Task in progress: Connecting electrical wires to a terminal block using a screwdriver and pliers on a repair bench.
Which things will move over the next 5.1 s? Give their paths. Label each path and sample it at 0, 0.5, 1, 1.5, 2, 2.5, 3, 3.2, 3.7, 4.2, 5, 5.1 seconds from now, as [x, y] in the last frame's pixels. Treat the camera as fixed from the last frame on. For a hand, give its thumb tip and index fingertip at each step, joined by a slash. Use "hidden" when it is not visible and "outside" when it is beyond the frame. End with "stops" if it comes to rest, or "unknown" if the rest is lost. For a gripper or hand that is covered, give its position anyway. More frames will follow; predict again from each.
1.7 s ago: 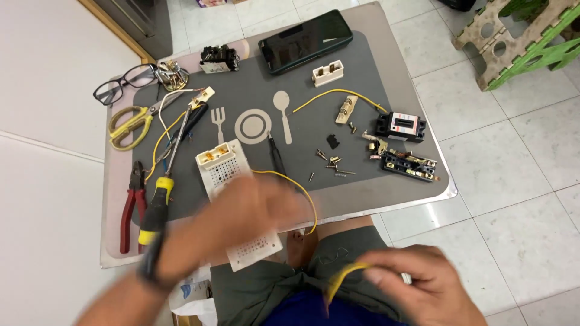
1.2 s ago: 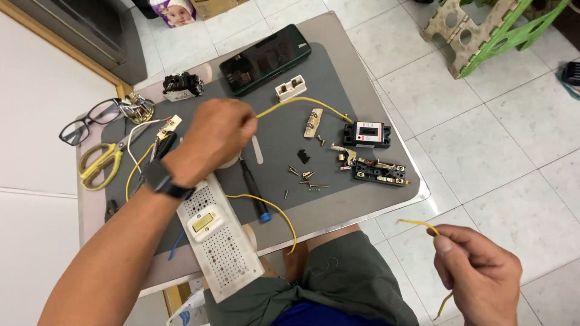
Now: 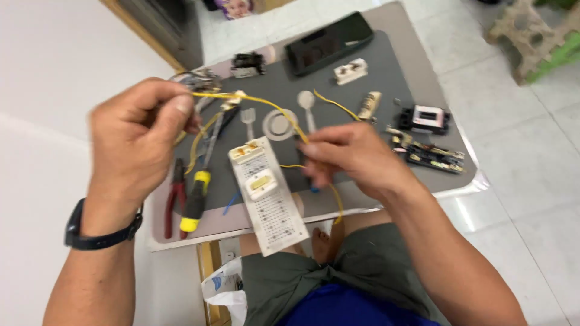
yellow wire: [265, 101] [302, 82] [327, 42] [307, 74] [279, 136] [287, 136] [301, 147] [307, 147] [280, 170] [279, 216] hidden hidden
left hand: [186, 98]/[194, 108] [122, 102]/[122, 143] [194, 141]/[174, 152] [197, 145]/[197, 145] [220, 158]/[219, 114] [225, 143]/[256, 173] [229, 151]/[236, 154] [221, 148]/[236, 152] [197, 166]/[199, 158] [215, 184]/[237, 181] [228, 70]/[225, 86] [252, 81]/[251, 87]
right hand: [303, 149]/[297, 147] [371, 111]/[365, 106] [376, 66]/[374, 70] [360, 102]/[358, 104] [335, 160]/[326, 165] [354, 159]/[347, 165] [358, 170]/[343, 168] [358, 169]/[346, 169] [365, 185]/[346, 174] [336, 255]/[323, 259] [390, 188]/[393, 189] [380, 180]/[392, 176]

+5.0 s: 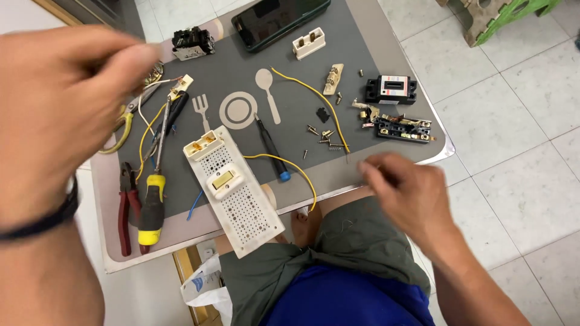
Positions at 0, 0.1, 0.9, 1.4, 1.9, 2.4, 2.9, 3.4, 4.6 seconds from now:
yellow wire: [322, 97] [322, 97] [306, 159] [318, 263] [303, 225] [304, 303] [388, 200] [320, 178] [267, 180]
white switch: [224, 181] [224, 181] [224, 181] [224, 181] [224, 181] [224, 181] [224, 181] [217, 183] [249, 184]
left hand: [150, 49]/[151, 69] [190, 61]/[190, 69] [293, 132]/[314, 164] [313, 222]/[325, 280] [261, 250]/[275, 240] [289, 313]/[266, 307] [204, 200]/[188, 175] [196, 185]/[213, 159] [221, 183]/[240, 156]
right hand: [361, 168]/[364, 168] [350, 159]/[362, 153] [330, 236]/[337, 230] [280, 205]/[270, 206] [298, 241]/[295, 243] [284, 314]/[288, 313] [373, 206]/[368, 207] [318, 181]/[311, 174] [268, 178]/[275, 198]

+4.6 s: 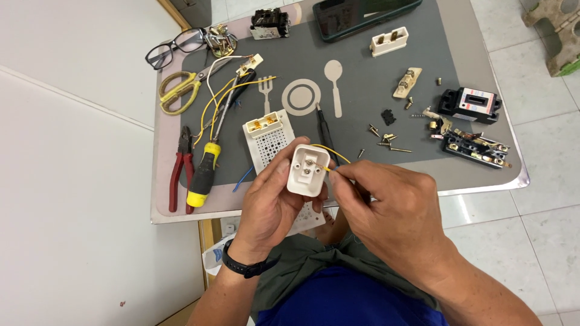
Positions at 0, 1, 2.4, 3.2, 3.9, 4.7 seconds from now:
yellow wire: [328, 170] [412, 148] [355, 158] [319, 168] [279, 156] [287, 147]
white switch: [308, 170] [282, 169] [275, 162] stops
small black screwdriver with blue cap: [325, 134] [325, 134] [324, 159] [301, 157] [276, 139] [273, 141]
left hand: [286, 163]/[305, 141] [274, 165]/[271, 148] [282, 171]/[268, 148] [283, 173]/[268, 147] [282, 181]/[269, 149] [283, 174]/[268, 149]
right hand: [340, 168]/[344, 189] [391, 145]/[391, 142] [310, 157]/[317, 160] [280, 162]/[294, 154] [264, 145]/[258, 126] [262, 126]/[266, 127]

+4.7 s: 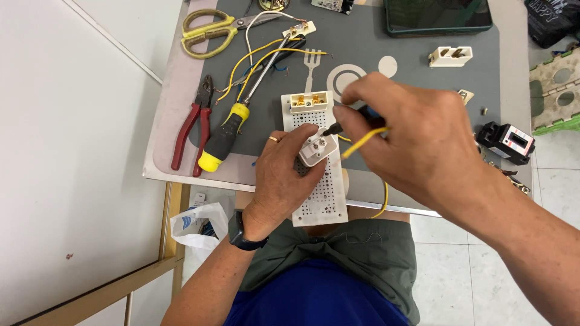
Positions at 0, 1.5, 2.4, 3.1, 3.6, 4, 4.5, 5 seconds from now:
yellow wire: [370, 135] [348, 154] [408, 113] [355, 169] [347, 150] [340, 149] [338, 147] [332, 148]
small black screwdriver with blue cap: [349, 124] [346, 136] [403, 103] [401, 111] stops
left hand: [321, 160]/[315, 129] [331, 158]/[314, 128] [326, 163]/[302, 123] [325, 169]/[301, 125] [324, 156]/[294, 126] [328, 157]/[301, 128] [328, 158]/[304, 127] [324, 159]/[309, 135]
right hand: [346, 104]/[353, 107] [331, 136]/[325, 95] [404, 120]/[405, 104] [374, 163]/[374, 170] [354, 156]/[354, 162] [350, 153]/[352, 164] [349, 152]/[351, 161] [335, 153]/[353, 170]

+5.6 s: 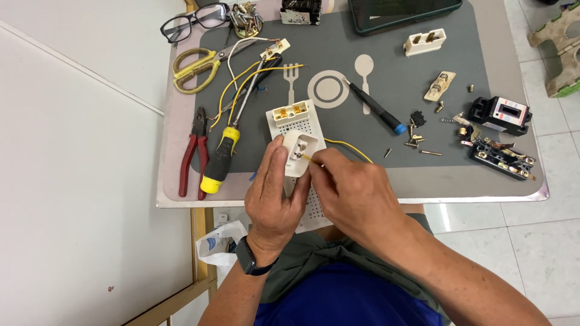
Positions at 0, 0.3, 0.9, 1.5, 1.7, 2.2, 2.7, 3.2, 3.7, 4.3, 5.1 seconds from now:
yellow wire: [307, 158] [314, 157] [319, 158] [338, 187] [327, 188] [323, 183] [323, 185] [323, 184] [321, 187] stops
small black screwdriver with blue cap: [375, 106] [375, 106] [375, 106] [374, 104] [378, 99] [346, 153] [331, 160] [332, 154] [346, 138] [339, 147] [310, 155]
left hand: [307, 166]/[283, 147] [313, 167]/[288, 147] [320, 167]/[294, 146] [308, 166]/[289, 141] [308, 166]/[292, 143] [306, 166]/[287, 142] stops
right hand: [317, 163]/[316, 169] [321, 161]/[314, 166] [325, 161]/[319, 161] [382, 123]/[399, 116] [388, 111]/[393, 107] [355, 160]/[358, 146] [339, 166]/[336, 151] [340, 159]/[340, 146] [357, 133]/[359, 135] [353, 145]/[354, 143] [316, 156]/[334, 155]

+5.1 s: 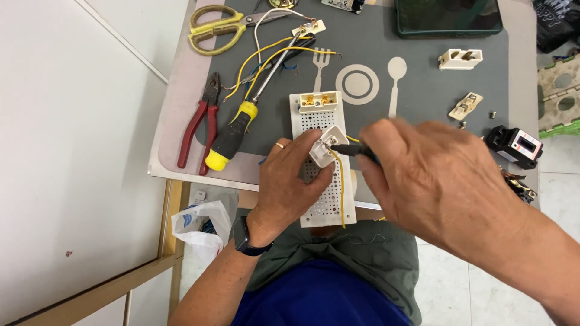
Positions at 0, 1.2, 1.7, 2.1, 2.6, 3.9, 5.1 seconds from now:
small black screwdriver with blue cap: [361, 150] [364, 146] [369, 143] [364, 146] [361, 147] [357, 148] [399, 97]
right hand: [362, 153]/[385, 156] [350, 146]/[404, 147] [346, 142]/[403, 140] [350, 155]/[395, 141] [360, 148]/[394, 155] [351, 153]/[394, 157] [386, 123]/[388, 113]

